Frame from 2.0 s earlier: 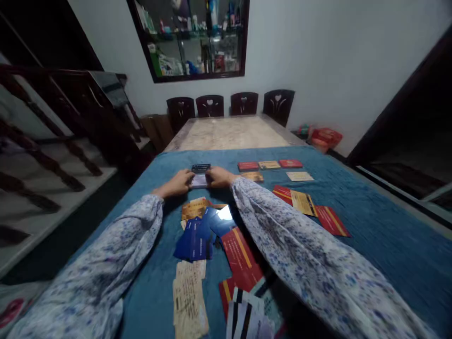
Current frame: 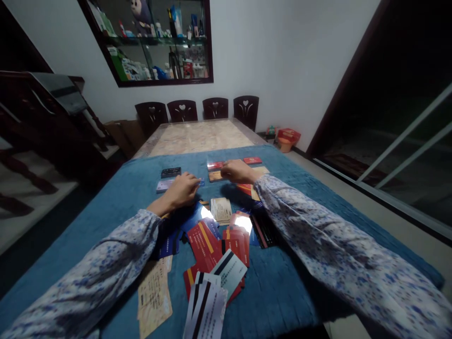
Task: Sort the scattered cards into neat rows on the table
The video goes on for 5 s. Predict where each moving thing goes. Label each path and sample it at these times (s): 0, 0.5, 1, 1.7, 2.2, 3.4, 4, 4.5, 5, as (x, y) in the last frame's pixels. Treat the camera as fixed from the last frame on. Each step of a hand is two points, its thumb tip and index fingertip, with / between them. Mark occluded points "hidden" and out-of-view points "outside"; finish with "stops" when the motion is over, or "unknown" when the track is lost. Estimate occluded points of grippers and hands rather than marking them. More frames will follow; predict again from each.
left hand: (198, 186)/(201, 187) (233, 198)/(238, 197) (255, 202)/(257, 203) (260, 202)/(256, 200) (250, 200)/(247, 200) (238, 191)/(247, 189) (237, 189)/(246, 181) stops
right hand: (225, 174)/(224, 179) (254, 183)/(252, 185) (263, 191)/(251, 190) (259, 192)/(253, 190) (259, 197)/(256, 194) (263, 188)/(255, 186) (260, 184)/(253, 180) (258, 189)/(252, 180) (257, 188)/(251, 178)

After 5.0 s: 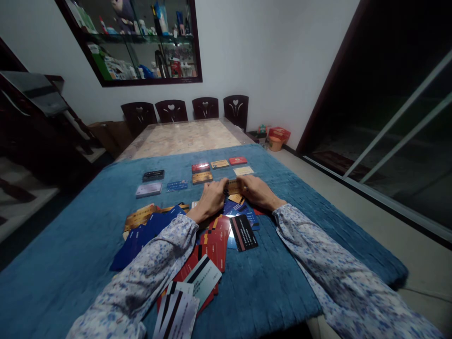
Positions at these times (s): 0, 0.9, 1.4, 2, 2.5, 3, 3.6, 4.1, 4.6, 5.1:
gold card: (234, 186) (230, 180) (224, 166) (220, 163) stops
left hand: (220, 194)/(228, 182) (219, 189)/(222, 180) (216, 177)/(217, 172) (212, 171)/(213, 169) (213, 170)/(214, 168) (213, 170)/(213, 169) (212, 170)/(215, 167) (216, 169)/(217, 167) (222, 179)/(223, 177) (234, 192)/(232, 192)
right hand: (242, 189)/(235, 180) (236, 186)/(232, 176) (233, 174)/(230, 171) (228, 167)/(228, 166) (227, 168)/(226, 165) (227, 168)/(226, 167) (228, 167)/(226, 166) (228, 166)/(224, 161) (233, 171)/(233, 175) (240, 183)/(240, 186)

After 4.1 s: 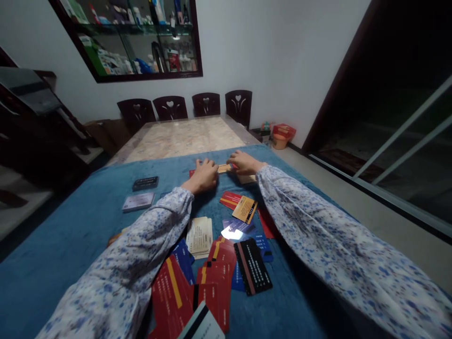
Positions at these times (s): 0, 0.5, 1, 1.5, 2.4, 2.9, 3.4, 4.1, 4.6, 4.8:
gold card: (245, 209) (245, 209) (245, 210) (247, 209) (244, 207) (243, 206) (241, 201) (240, 198) stops
left hand: (217, 176)/(218, 173) (224, 188)/(225, 186) (239, 206)/(236, 204) (251, 219)/(240, 210) (237, 219)/(232, 215) (230, 217)/(229, 219) unknown
right hand: (231, 171)/(226, 165) (237, 178)/(237, 182) (245, 193)/(245, 195) (249, 202)/(244, 203) (249, 208)/(241, 204) (248, 209)/(243, 208) (250, 199)/(244, 201) (247, 200)/(241, 193) (247, 204)/(238, 189) (246, 203)/(238, 188)

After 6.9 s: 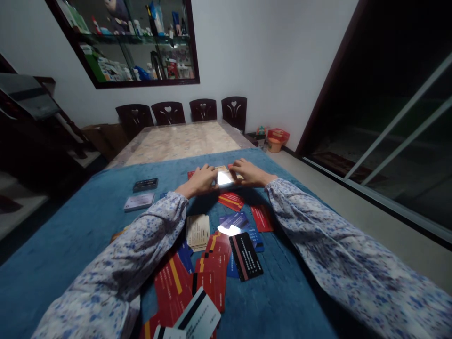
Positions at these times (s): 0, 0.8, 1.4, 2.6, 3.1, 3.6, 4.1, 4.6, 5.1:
gold card: (225, 177) (219, 169) stops
left hand: (217, 186)/(217, 180) (213, 176)/(212, 173) (213, 177)/(211, 175) (210, 177)/(212, 175) (210, 177)/(213, 174) (211, 179)/(215, 174) (219, 190)/(224, 184) (219, 205)/(232, 196) (221, 204)/(226, 205)
right hand: (236, 182)/(234, 179) (229, 172)/(226, 170) (226, 174)/(223, 169) (226, 173)/(222, 171) (225, 172)/(222, 168) (237, 171)/(232, 167) (247, 182)/(243, 181) (240, 198)/(237, 196) (235, 208)/(236, 202)

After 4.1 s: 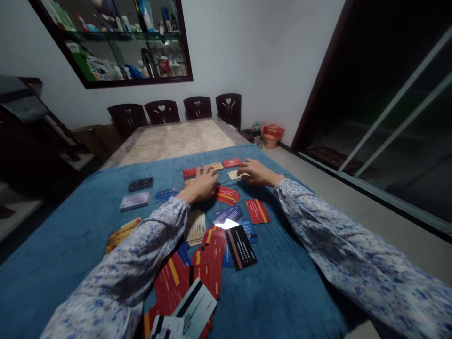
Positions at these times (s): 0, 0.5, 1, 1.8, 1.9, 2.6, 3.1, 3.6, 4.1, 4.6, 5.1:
red card with yellow stripe: (227, 196) (230, 196) (228, 197) (230, 194) (230, 193) (229, 193) (230, 190) stops
left hand: (214, 187)/(219, 181) (215, 201)/(227, 192) (217, 200)/(222, 201) (217, 193)/(225, 195) (213, 195)/(226, 192) (213, 197)/(224, 195) (215, 196)/(226, 183) (214, 193)/(220, 185) (216, 191)/(221, 181) (217, 194)/(224, 180) (217, 196)/(224, 184)
right hand: (242, 177)/(237, 177) (235, 194)/(232, 192) (231, 203)/(231, 198) (236, 194)/(232, 194) (236, 193)/(231, 192) (238, 192)/(234, 191) (239, 192)/(231, 182) stops

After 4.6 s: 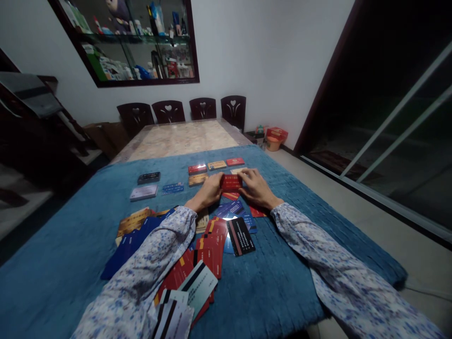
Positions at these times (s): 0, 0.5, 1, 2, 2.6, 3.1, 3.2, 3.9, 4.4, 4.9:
red card with yellow stripe: (231, 183) (231, 184) (229, 186) (205, 174) (196, 168) (196, 167) (196, 168) (196, 168) (196, 167) (200, 166)
left hand: (220, 190)/(227, 177) (220, 191)/(226, 180) (219, 192)/(222, 187) (199, 185)/(201, 180) (191, 178)/(192, 174) (191, 176)/(191, 173) (191, 175)/(191, 173) (190, 176)/(192, 175) (190, 176)/(193, 174) (193, 174)/(197, 172)
right hand: (240, 188)/(234, 173) (239, 189)/(234, 177) (237, 192)/(233, 182) (216, 181)/(214, 176) (206, 173)/(205, 169) (206, 172)/(205, 168) (206, 172)/(204, 168) (206, 173)/(205, 170) (206, 173)/(204, 170) (210, 168)/(209, 169)

